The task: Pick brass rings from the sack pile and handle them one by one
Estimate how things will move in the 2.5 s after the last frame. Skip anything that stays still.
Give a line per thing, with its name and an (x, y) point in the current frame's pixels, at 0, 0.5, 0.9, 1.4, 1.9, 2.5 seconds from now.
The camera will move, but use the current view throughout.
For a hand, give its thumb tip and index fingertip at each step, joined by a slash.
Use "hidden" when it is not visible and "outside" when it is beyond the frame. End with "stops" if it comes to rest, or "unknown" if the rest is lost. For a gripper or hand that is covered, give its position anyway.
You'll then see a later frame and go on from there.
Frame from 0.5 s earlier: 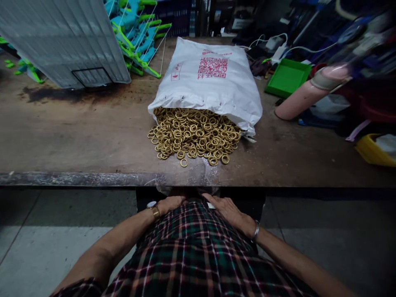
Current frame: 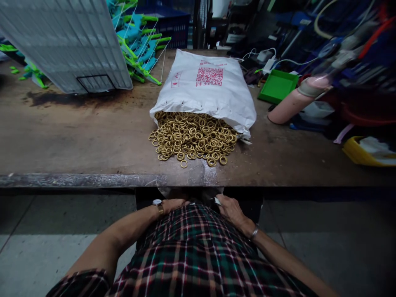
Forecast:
crumpled plain white sack: (209, 195) (213, 202) (213, 202) (206, 201) (201, 204) (208, 205)
right hand: (221, 203)/(216, 204) (240, 204)/(236, 205) (239, 216)/(228, 200) (221, 206)/(211, 200) (220, 209)/(209, 197) (218, 201)/(218, 203)

